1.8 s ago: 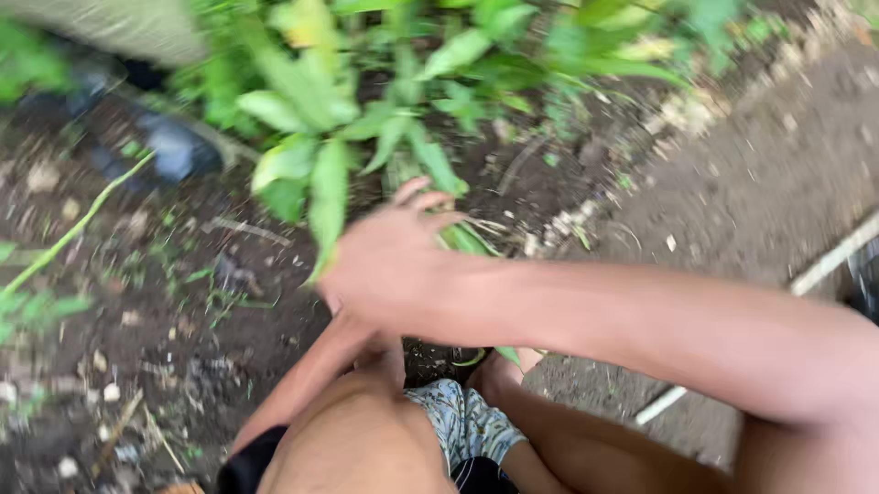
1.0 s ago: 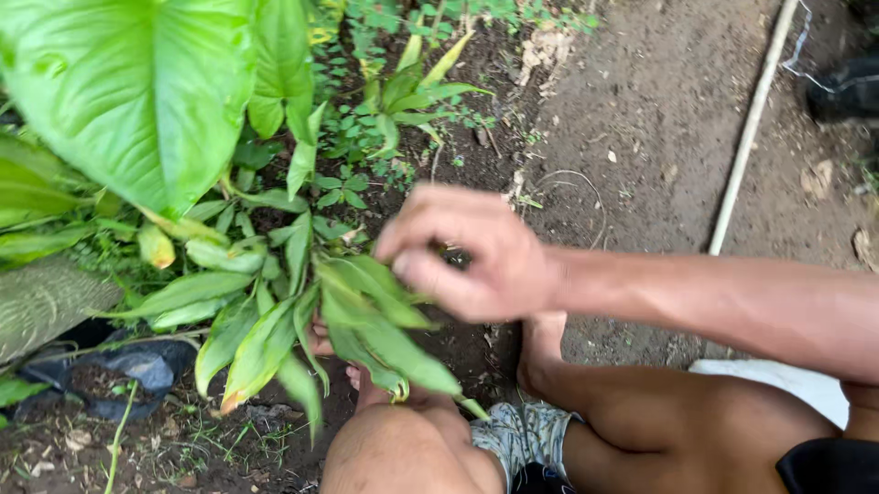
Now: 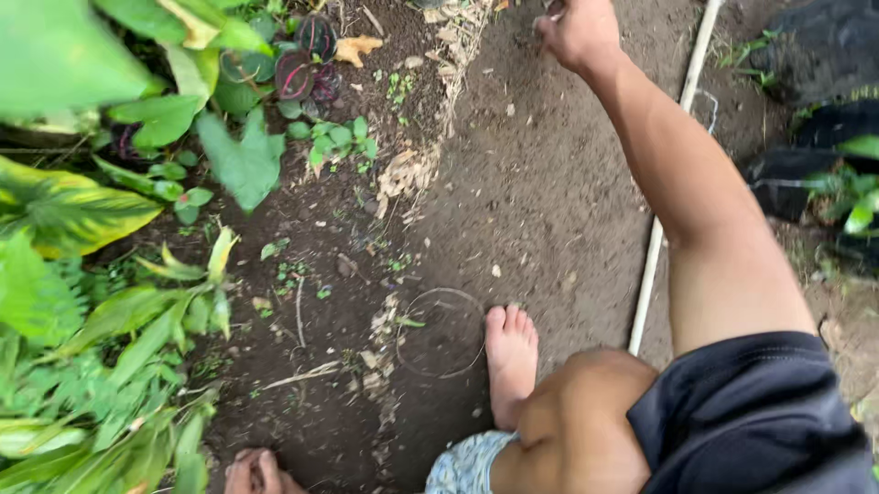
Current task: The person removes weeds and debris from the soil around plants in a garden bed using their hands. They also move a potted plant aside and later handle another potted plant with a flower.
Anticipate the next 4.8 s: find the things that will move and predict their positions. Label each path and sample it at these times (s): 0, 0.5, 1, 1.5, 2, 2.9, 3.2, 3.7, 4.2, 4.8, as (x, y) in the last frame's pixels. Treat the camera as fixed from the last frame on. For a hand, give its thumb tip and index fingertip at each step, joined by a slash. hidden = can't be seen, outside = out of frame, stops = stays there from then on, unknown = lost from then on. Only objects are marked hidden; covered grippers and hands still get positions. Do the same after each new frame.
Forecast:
left hand: (259, 443)/(259, 441) (281, 445)/(282, 441) (354, 432)/(347, 425) (403, 381)/(395, 380) (394, 376)/(388, 377) (388, 371)/(383, 374) (389, 369)/(384, 372) (386, 363)/(380, 360) (382, 370)/(378, 375) (384, 368)/(379, 377)

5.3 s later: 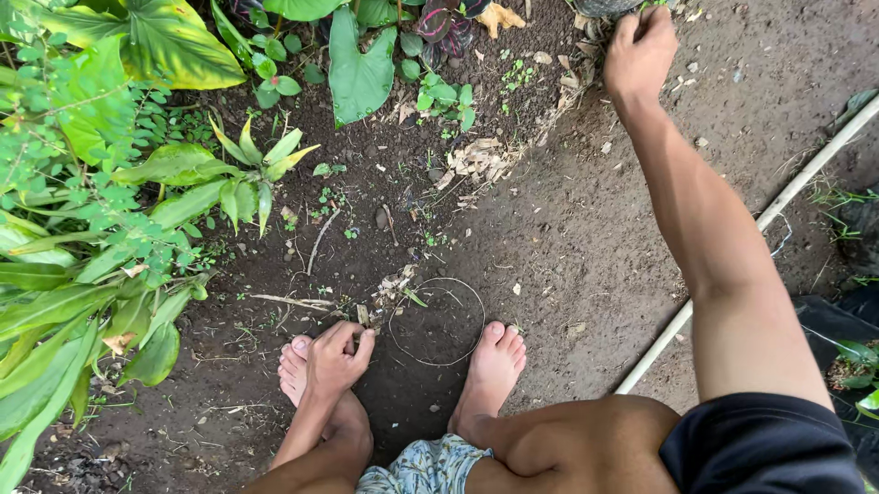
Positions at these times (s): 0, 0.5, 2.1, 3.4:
small grassy weed tuft: (651, 8) (387, 210) hidden hidden
right hand: (635, 4)/(633, 19) (400, 210)/(388, 207) (515, 30)/(507, 46) (514, 111)/(511, 97)

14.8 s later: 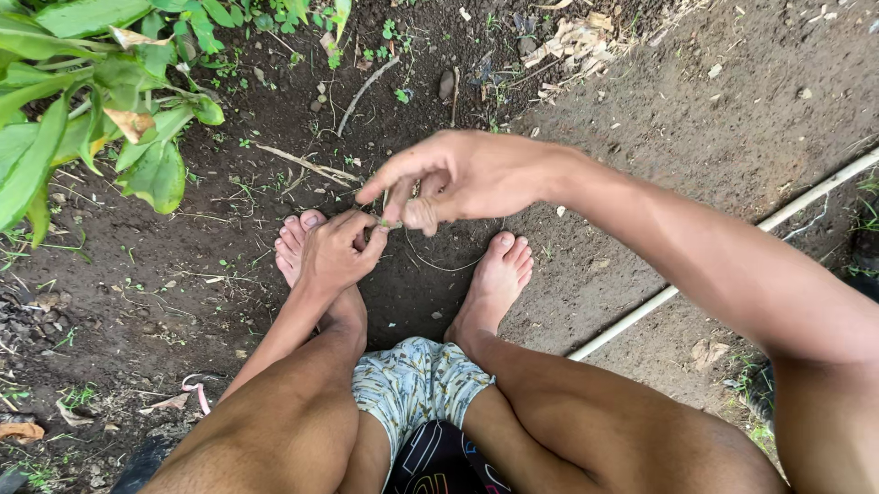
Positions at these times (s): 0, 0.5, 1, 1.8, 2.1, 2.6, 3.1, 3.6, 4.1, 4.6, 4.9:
small green weed sprig: (496, 130) (496, 130) (496, 130) (496, 130) (496, 130) (496, 130) (496, 130) (500, 136) (363, 271) hidden hidden
right hand: (423, 205)/(391, 191) (501, 28)/(493, 8) (493, 36)/outside (483, 101)/(442, 78) (465, 92)/(453, 71) (481, 92)/(477, 77) (511, 88)/(490, 82) (504, 141)/(501, 124) (400, 247)/(368, 225) (450, 154)/(424, 147) (438, 170)/(415, 152)

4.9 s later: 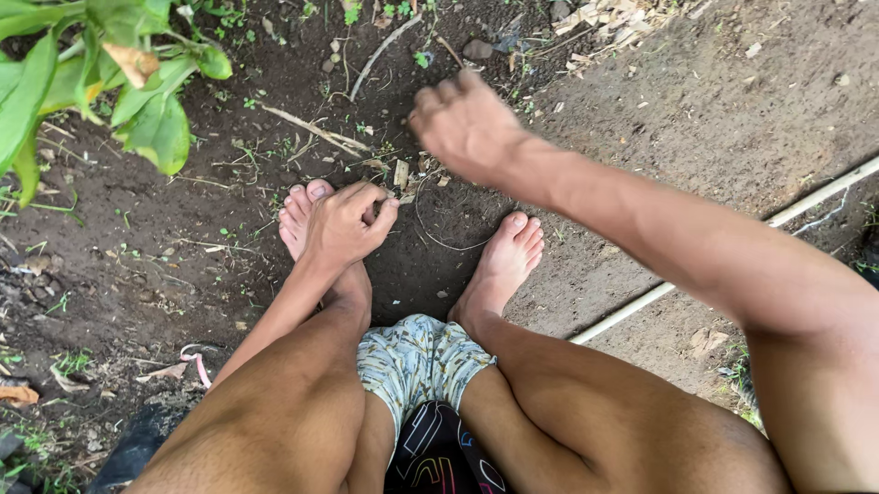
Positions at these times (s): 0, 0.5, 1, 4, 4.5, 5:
right hand: (453, 143)/(429, 122) (521, 68)/(507, 54) (538, 68)/(543, 68) unknown

